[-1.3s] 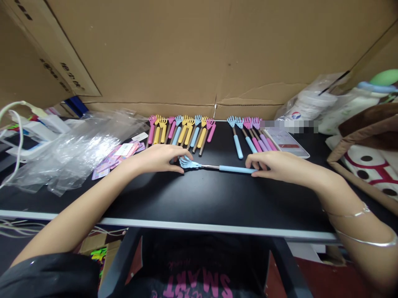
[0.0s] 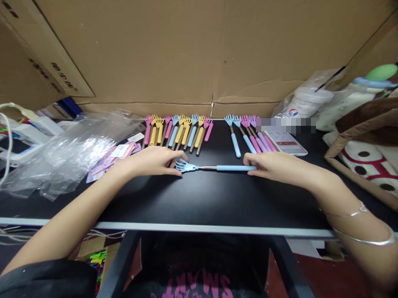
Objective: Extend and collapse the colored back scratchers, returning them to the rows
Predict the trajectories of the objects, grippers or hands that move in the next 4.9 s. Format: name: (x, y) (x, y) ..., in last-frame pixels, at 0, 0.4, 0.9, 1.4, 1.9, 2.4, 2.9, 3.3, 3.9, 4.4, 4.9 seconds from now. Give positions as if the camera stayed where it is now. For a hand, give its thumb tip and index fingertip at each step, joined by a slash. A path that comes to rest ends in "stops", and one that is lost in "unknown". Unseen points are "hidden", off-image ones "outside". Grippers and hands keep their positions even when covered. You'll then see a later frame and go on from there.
light blue telescopic back scratcher: (216, 168) (217, 168) (218, 168) (217, 167) (217, 167) (217, 167) (219, 162) (220, 145) (217, 155) (218, 160) (221, 147)
left hand: (182, 173)/(184, 163) (181, 172)/(184, 163) (182, 171)/(185, 162) (184, 173)/(187, 160) (183, 172)/(187, 161) (183, 171)/(187, 162) (186, 168)/(187, 154) (187, 151)/(187, 138) (196, 154)/(208, 146) (205, 156)/(210, 154) (175, 142)/(180, 143)
right hand: (250, 172)/(253, 170) (249, 171)/(250, 169) (249, 171)/(251, 170) (250, 171)/(247, 167) (249, 171)/(248, 168) (249, 171)/(247, 168) (249, 166)/(250, 163) (248, 148)/(251, 146) (228, 157)/(223, 151) (223, 159)/(220, 153) (249, 150)/(247, 146)

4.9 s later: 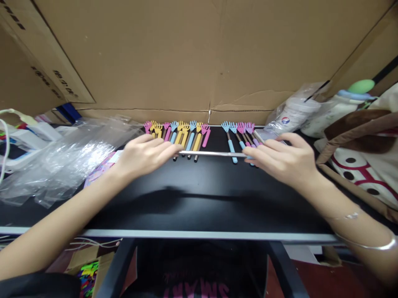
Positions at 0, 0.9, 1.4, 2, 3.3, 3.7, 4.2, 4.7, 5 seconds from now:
light blue telescopic back scratcher: (218, 154) (226, 146) (226, 144) (222, 138) (221, 152) (221, 161) (221, 167) (223, 153) (223, 152)
left hand: (173, 149)/(178, 150) (144, 145)/(141, 144) (135, 143)/(133, 140) (130, 126)/(127, 128) (178, 156)/(177, 153) (197, 165)/(197, 162) (195, 169)/(192, 166) (157, 157)/(154, 161) (157, 152)/(155, 152)
right hand: (244, 157)/(242, 153) (291, 155)/(288, 153) (303, 145)/(309, 142) (301, 130)/(310, 141) (263, 151)/(261, 154) (243, 160)/(242, 163) (234, 170)/(230, 168) (275, 157)/(271, 157) (278, 155)/(274, 156)

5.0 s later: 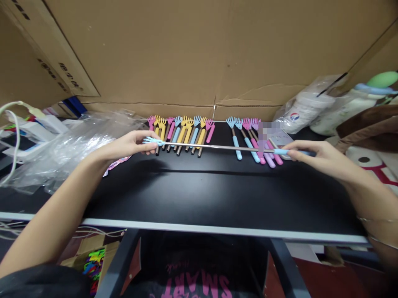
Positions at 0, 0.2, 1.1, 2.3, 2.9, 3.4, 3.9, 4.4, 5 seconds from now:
light blue telescopic back scratcher: (228, 148) (227, 150) (226, 151) (224, 152) (225, 151) (224, 147) (232, 138) (222, 152) (234, 132)
left hand: (161, 146)/(159, 146) (177, 149)/(170, 150) (165, 151)/(158, 153) (202, 152)/(196, 150) (190, 142)/(193, 143) (179, 136)/(176, 141) (163, 124)/(160, 130) (196, 144)/(190, 146) (172, 125)/(167, 128)
right hand: (286, 153)/(282, 154) (269, 154)/(268, 158) (280, 157)/(275, 157) (236, 153)/(238, 153) (244, 153)/(243, 151) (256, 153)/(255, 153) (286, 141)/(291, 143) (240, 153)/(248, 156) (286, 131)/(296, 135)

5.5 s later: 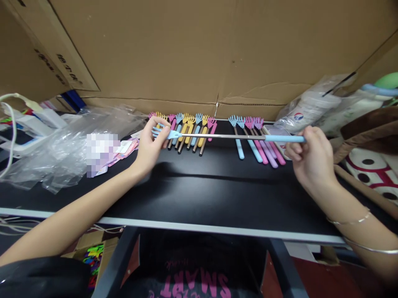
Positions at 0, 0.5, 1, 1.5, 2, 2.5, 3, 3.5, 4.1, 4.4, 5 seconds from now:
light blue telescopic back scratcher: (230, 137) (227, 150) (226, 129) (237, 132) (228, 152) (222, 130) (235, 132) (226, 148) (225, 128) (233, 126) (224, 149)
left hand: (172, 127)/(166, 128) (194, 148)/(189, 144) (162, 114)/(157, 116) (163, 118)/(158, 120) (196, 152)/(193, 146) (154, 117)/(151, 118) (157, 115)/(152, 119) (191, 146)/(190, 140) (148, 112)/(144, 115) (144, 110)/(141, 114) (191, 148)/(188, 140)
right hand: (298, 127)/(306, 138) (264, 146)/(258, 153) (298, 128)/(303, 137) (324, 121)/(330, 133) (260, 154)/(261, 155) (297, 130)/(296, 140) (322, 124)/(322, 136) (266, 149)/(254, 152) (310, 122)/(306, 134) (329, 122)/(322, 130) (270, 145)/(255, 147)

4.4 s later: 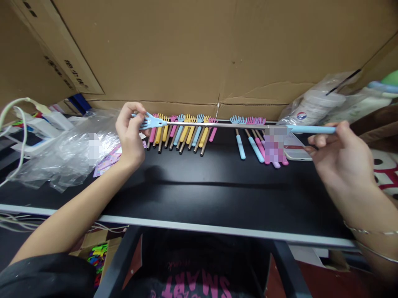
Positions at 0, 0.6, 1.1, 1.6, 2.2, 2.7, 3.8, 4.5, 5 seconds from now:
light blue telescopic back scratcher: (234, 126) (225, 149) (229, 132) (227, 121) (229, 152) (233, 134) (228, 147) (237, 123) (232, 144)
left hand: (146, 111)/(143, 115) (191, 147)/(189, 140) (168, 124)/(163, 123) (143, 110)/(139, 109) (196, 152)/(194, 141) (177, 125)/(177, 126) (191, 144)/(190, 142) (153, 117)/(148, 111) (190, 143)/(186, 136)
right hand: (333, 121)/(326, 129) (271, 144)/(257, 147) (304, 126)/(293, 135) (335, 119)/(332, 126) (273, 144)/(261, 147) (305, 123)/(286, 136) (265, 150)/(257, 149) (337, 117)/(333, 127) (283, 138)/(275, 147)

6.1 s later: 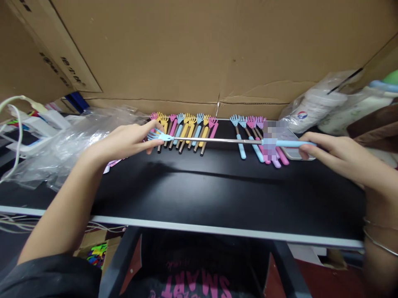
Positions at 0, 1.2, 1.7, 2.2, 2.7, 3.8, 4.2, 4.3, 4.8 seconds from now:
light blue telescopic back scratcher: (232, 141) (231, 142) (231, 156) (229, 146) (229, 160) (228, 159) (226, 147) (226, 149) (225, 162)
left hand: (166, 142)/(162, 135) (171, 145)/(170, 139) (186, 156)/(184, 148) (166, 146)/(164, 139) (188, 162)/(189, 155) (183, 161)/(185, 155) (156, 148)/(158, 139) (158, 151)/(160, 144) (188, 165)/(187, 162)
right hand: (300, 149)/(304, 155) (293, 151)/(299, 159) (277, 160)/(280, 166) (294, 153)/(303, 161) (268, 165)/(268, 167) (272, 163)/(272, 164) (297, 153)/(301, 156) (294, 153)/(298, 157) (264, 168)/(265, 170)

